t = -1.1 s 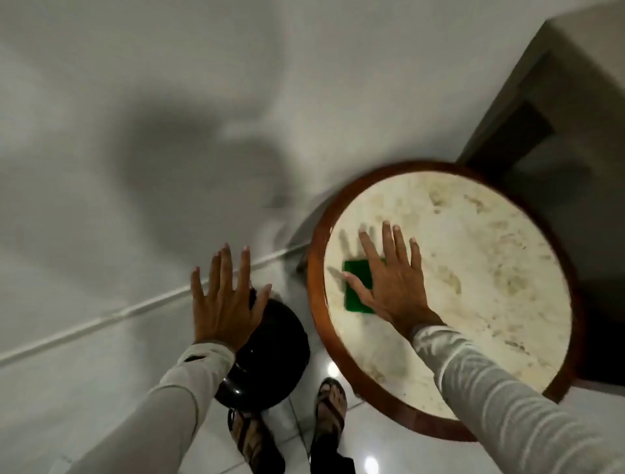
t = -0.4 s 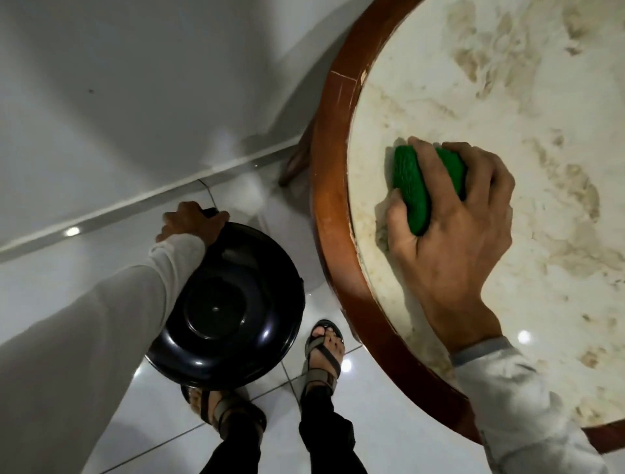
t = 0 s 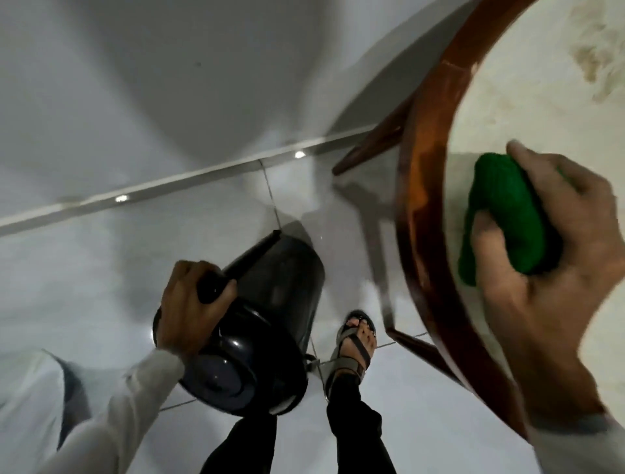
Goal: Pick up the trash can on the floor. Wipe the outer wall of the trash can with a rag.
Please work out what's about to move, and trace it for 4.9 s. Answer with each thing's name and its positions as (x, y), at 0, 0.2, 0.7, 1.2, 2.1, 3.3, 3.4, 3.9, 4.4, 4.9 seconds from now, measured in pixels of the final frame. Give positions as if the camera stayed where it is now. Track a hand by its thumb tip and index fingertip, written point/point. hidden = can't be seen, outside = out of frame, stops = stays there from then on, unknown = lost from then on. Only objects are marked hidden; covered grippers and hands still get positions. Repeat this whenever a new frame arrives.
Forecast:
green cloth rag: (508, 217) (290, 331) (283, 273) (303, 282) (283, 329) (306, 343) (338, 325) (297, 346) (282, 361) (292, 355)
black lidded trash can: (254, 323) (236, 341) (222, 349) (238, 345) (237, 326) (261, 377) (263, 375) (260, 378) (255, 373) (254, 374)
left hand: (235, 284)/(224, 283) (216, 329)/(202, 317) (196, 350)/(183, 321) (190, 346)/(176, 318) (157, 325)/(168, 331) (242, 378)/(222, 342) (243, 377)/(223, 341) (267, 378)/(249, 332) (258, 369)/(230, 324) (255, 366)/(219, 326)
right hand: (487, 220)/(513, 160) (266, 328)/(266, 279) (275, 264)/(281, 246) (296, 274)/(307, 260) (274, 330)/(273, 297) (299, 347)/(296, 322) (332, 325)/(336, 309) (291, 352)/(289, 325) (273, 373)/(267, 341) (285, 367)/(278, 334)

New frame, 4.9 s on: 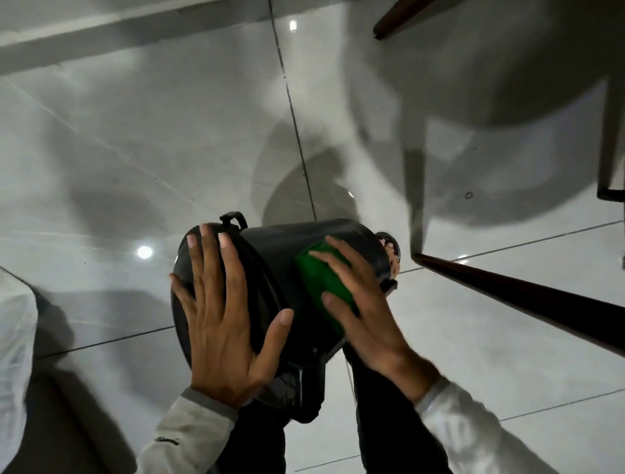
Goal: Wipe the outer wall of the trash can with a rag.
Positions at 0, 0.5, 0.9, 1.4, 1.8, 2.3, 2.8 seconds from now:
green cloth rag: (323, 279) (291, 253) (279, 221) (380, 242) (347, 218) (388, 260) (422, 141)
black lidded trash can: (278, 303) (274, 301) (278, 296) (288, 297) (290, 303) (282, 307) (298, 242)
left hand: (288, 294)/(223, 235) (285, 292)/(224, 232) (279, 291)/(219, 237) (286, 292)/(256, 240) (276, 296)/(260, 246) (341, 299)/(320, 280) (230, 107)/(215, 165)
right hand: (318, 294)/(309, 250) (296, 270)/(269, 231) (282, 227)/(266, 211) (382, 242)/(379, 238) (347, 215)/(343, 219) (394, 253)/(387, 211) (485, 126)/(440, 70)

